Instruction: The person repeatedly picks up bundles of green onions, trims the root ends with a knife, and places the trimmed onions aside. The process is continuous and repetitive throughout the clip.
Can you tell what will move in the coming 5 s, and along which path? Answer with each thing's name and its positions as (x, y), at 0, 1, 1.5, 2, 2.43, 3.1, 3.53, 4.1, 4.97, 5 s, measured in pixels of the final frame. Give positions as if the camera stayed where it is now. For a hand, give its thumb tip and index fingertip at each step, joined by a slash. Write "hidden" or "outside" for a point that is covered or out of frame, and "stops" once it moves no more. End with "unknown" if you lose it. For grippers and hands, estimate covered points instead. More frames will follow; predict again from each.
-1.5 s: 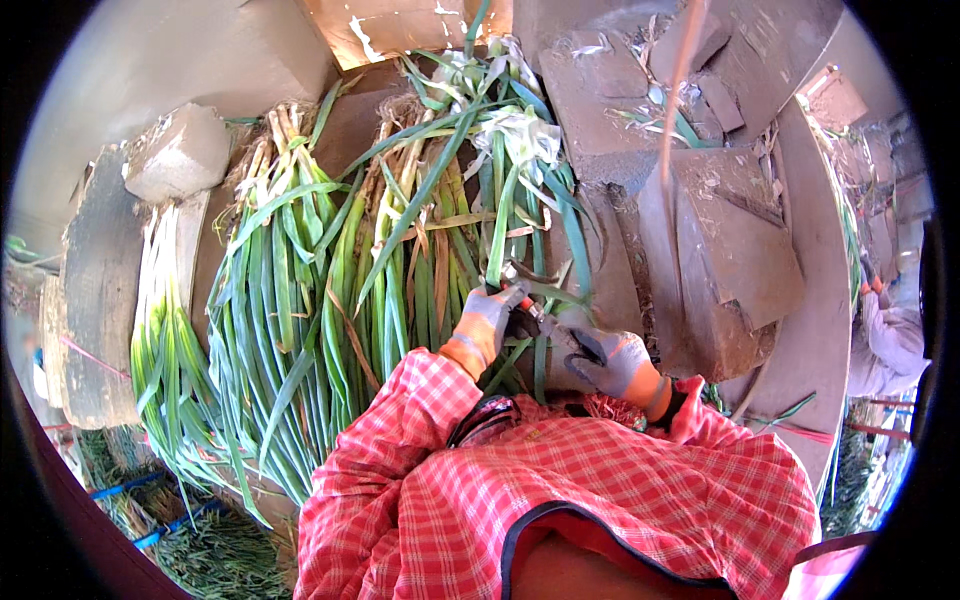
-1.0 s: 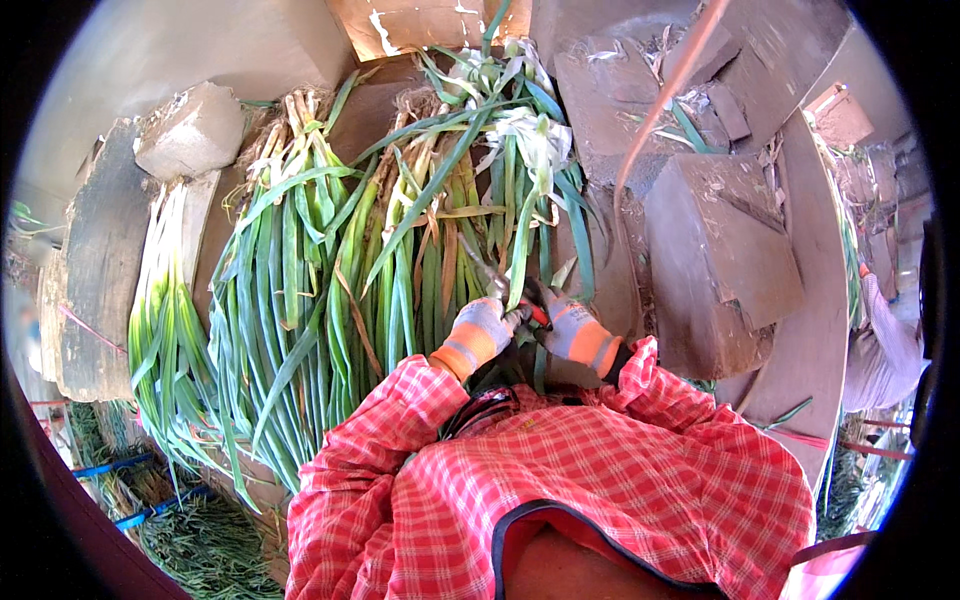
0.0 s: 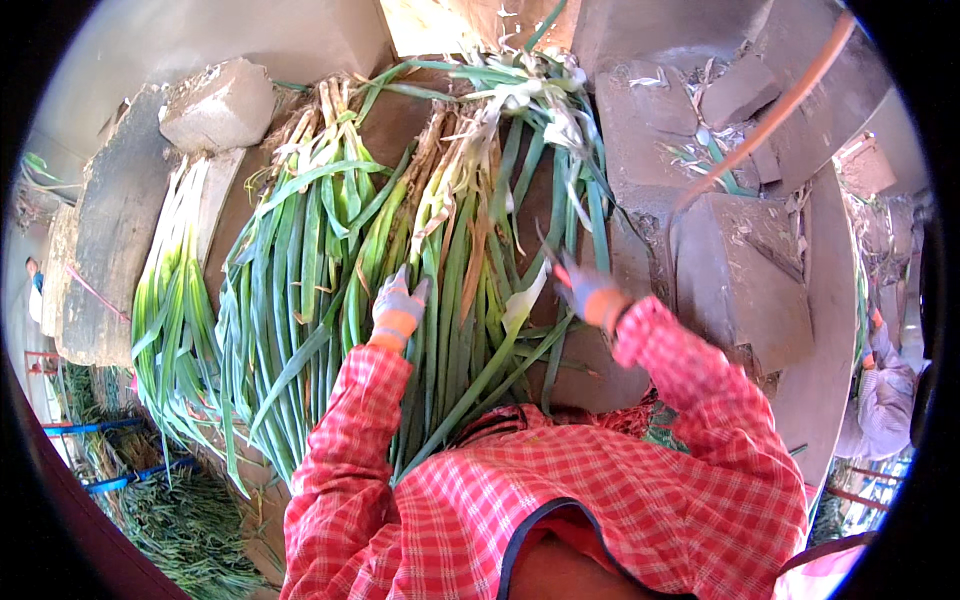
red-handled metal trimming tool: (555, 265) (496, 309) (484, 147) (486, 241) (455, 282) (494, 273) (489, 282) (505, 134) (554, 250) (542, 250)
long slender green onion: hidden (457, 263) (466, 270) (439, 248) (413, 264) (327, 267) stops
thick green onion: hidden hidden hidden hidden hidden (452, 270) (453, 261) (452, 237) (524, 319) (529, 327)
left hand: (422, 282)/(399, 263) (467, 314)/(458, 280) (475, 323)/(460, 280) (444, 298)/(422, 248) (426, 312)/(399, 260) (460, 316)/(464, 283) (469, 307)/(463, 282) (462, 282)/(454, 258) (514, 352)/(500, 326) (513, 351)/(499, 322)
right hand: (563, 278)/(564, 246) (507, 331)/(507, 285) (477, 155)/(495, 140) (492, 267)/(501, 224) (469, 301)/(477, 250) (498, 298)/(508, 257) (497, 307)/(503, 265) (500, 155)/(520, 141) (550, 269)/(570, 230) (544, 275)/(562, 236)

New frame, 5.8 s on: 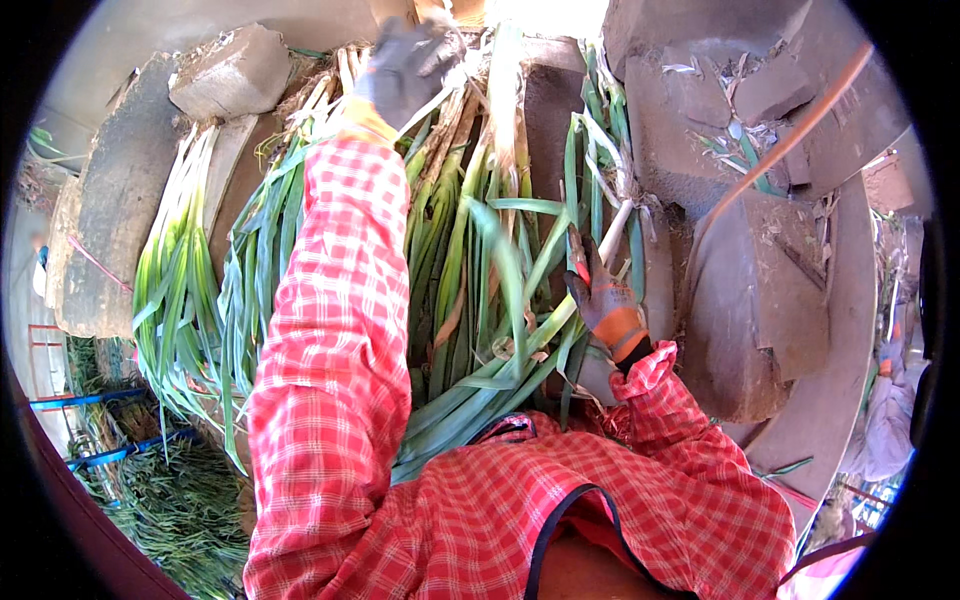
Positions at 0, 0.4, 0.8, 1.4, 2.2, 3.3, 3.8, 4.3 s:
red-handled metal trimming tool: (578, 258) (561, 271) (543, 295) (565, 137) (557, 233) (526, 295) (524, 279) (507, 135)
white-stemmed green onion: hidden (515, 230) (507, 253) (513, 244) (542, 268) stops
thin green onion: hidden hidden hidden hidden (506, 202) (491, 248) stops
left hand: (407, 99)/(423, 84) (504, 262)/(491, 236) (504, 271)/(492, 242) (504, 280)/(495, 247) (457, 276)/(442, 244) (489, 280)/(483, 255) (496, 286)/(475, 250) (504, 280)/(491, 256)
right hand: (582, 278)/(601, 243) (561, 295)/(578, 252) (546, 317)/(559, 274) (557, 153)/(577, 147) (555, 253)/(572, 215) (531, 321)/(543, 277) (529, 299)/(541, 260) (506, 149)/(524, 135)

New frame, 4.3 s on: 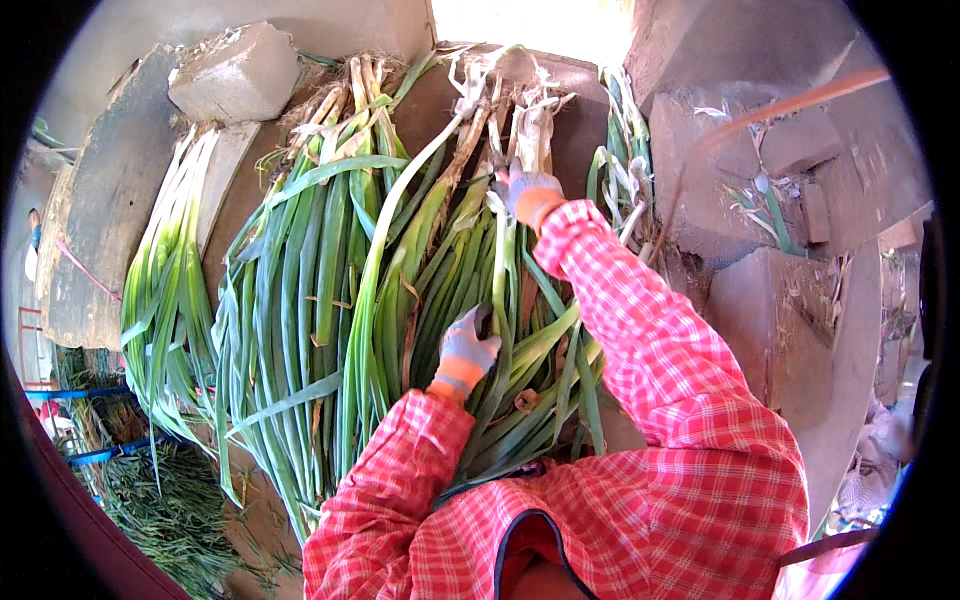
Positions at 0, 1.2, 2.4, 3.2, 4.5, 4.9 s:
red-handled metal trimming tool: (501, 168) (532, 181) (635, 371) stops
thick green onion: (582, 357) (582, 357) (558, 349) (547, 323) (560, 314) (567, 356)
white-stemmed green onion: (547, 336) (547, 336) (534, 327) (495, 301) (523, 305) (535, 346)
thin green onion: (498, 300) (493, 306) (507, 336) (461, 319) (497, 300) (519, 334)
left hand: (503, 332)/(487, 304) (493, 300)/(496, 297) (514, 338)/(496, 309) (469, 330)/(443, 283) (513, 310)/(493, 252) (539, 311)/(559, 290)
right hand: (500, 183)/(519, 167) (515, 197)/(536, 176) (584, 248)/(589, 254) (561, 182)/(544, 174) (567, 167)/(541, 164) (627, 92)/(584, 86)

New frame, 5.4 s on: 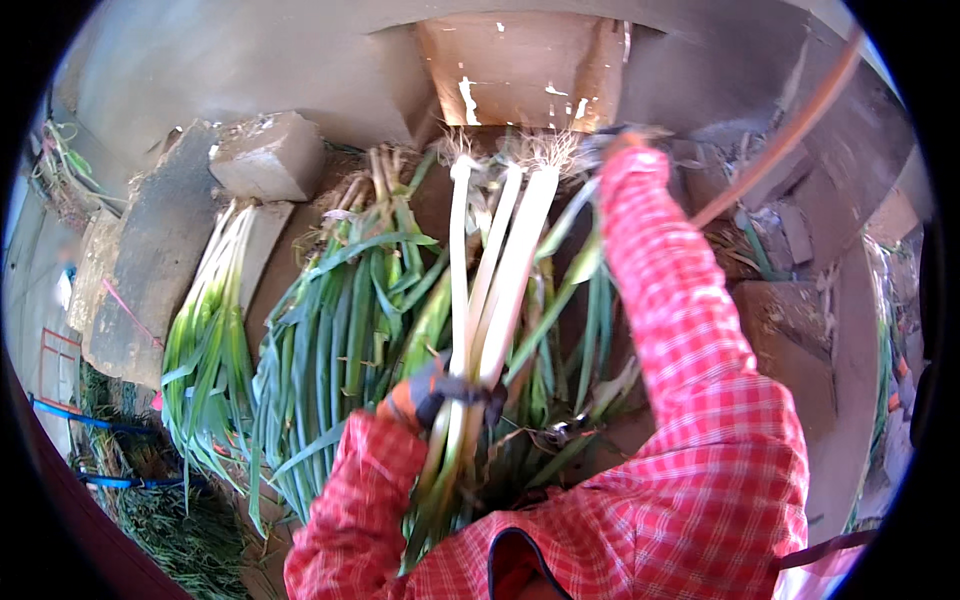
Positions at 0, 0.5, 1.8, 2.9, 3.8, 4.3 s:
thick green onion: (477, 408) (474, 425) (107, 335) (111, 396) (102, 462) (191, 326)
white-stemmed green onion: (462, 402) (459, 422) (101, 355) (106, 414) (98, 473) (186, 322)
thin green onion: (450, 397) (453, 412) (94, 368) (103, 430) (94, 484) (182, 318)
clump of onion peels and leaves: hidden (438, 177) (477, 228) (477, 228) (481, 207) (508, 214)
left hand: (484, 394)/(501, 375) (480, 411)/(505, 394) (27, 247)/(31, 242) (30, 314)/(34, 319) unknown
right hand: (595, 151)/(596, 141) (494, 241)/(489, 219) (281, 340)/(247, 273) (283, 380)/(234, 331) (468, 249)/(454, 219) (585, 328)/(578, 296)

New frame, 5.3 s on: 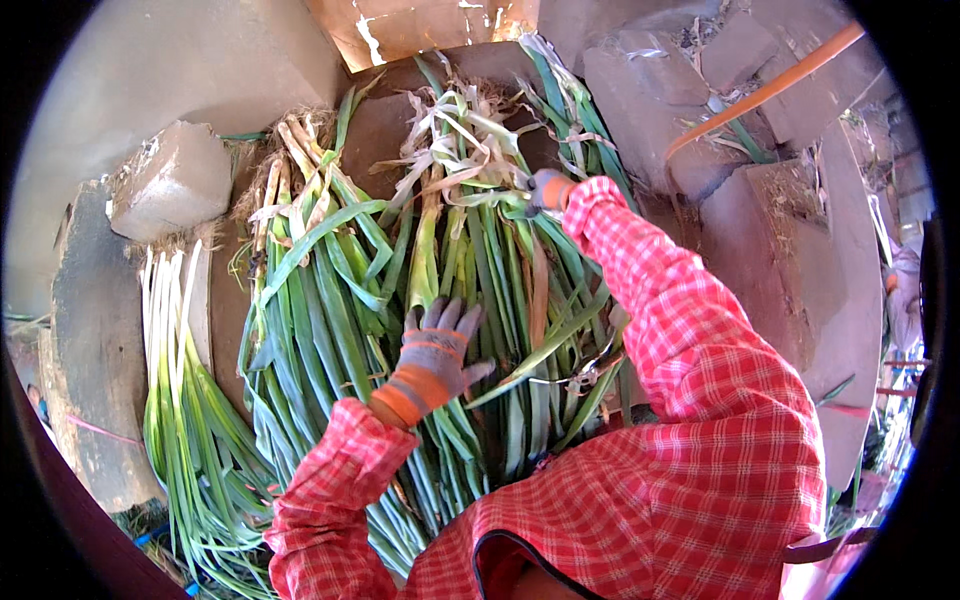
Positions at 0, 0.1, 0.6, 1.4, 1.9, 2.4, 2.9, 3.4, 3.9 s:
red-handled metal trimming tool: (588, 375) (588, 375) (564, 328) (593, 327) (624, 359) (626, 307) (613, 288) hidden hidden
clump of onion peels and leaves: (468, 150) (474, 158) (577, 99) (577, 99) (577, 99) (577, 99) hidden hidden hidden
left hand: (481, 372)/(471, 306) (500, 388)/(488, 322) (609, 368)/(600, 332) (481, 327)/(474, 306) (599, 313)/(598, 312) (567, 374)/(533, 344) (552, 481)/(552, 471) (512, 467)/(512, 470) (498, 429)/(497, 433)
right hand: (520, 209)/(525, 177) (516, 172)/(520, 154) (616, 281)/(624, 252) (625, 328)/(629, 318) (627, 371)/(640, 322) (627, 318)/(632, 280) (618, 290)/(619, 246) (615, 248)/(611, 213) (572, 249)/(560, 216)

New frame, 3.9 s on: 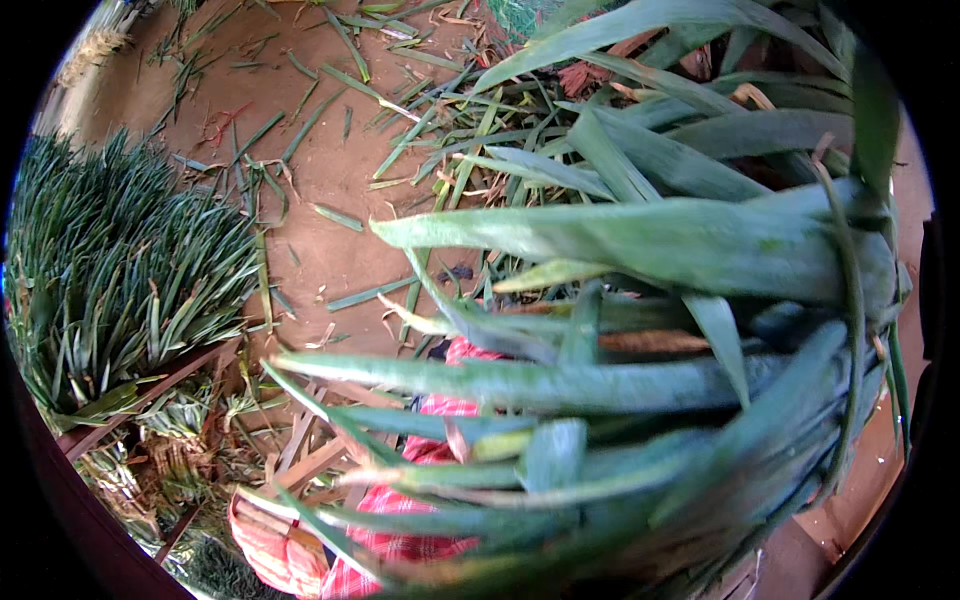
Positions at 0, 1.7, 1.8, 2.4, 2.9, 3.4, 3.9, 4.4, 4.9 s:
red-handled metal trimming tool: hidden (653, 539) (657, 540) outside (707, 597) (685, 587) (693, 578) (767, 513) (680, 585)
unpeeled leafy green onion: hidden hidden hidden (782, 527) (747, 494) (712, 492) (707, 502) (718, 505) (702, 499)
right hand: (666, 516)/(697, 517) (628, 526)/(660, 533) (633, 529)/(663, 541) outside (679, 577)/(710, 569) (641, 580)/(675, 567) (657, 568)/(692, 556) (748, 499)/(760, 493) (637, 577)/(670, 570)

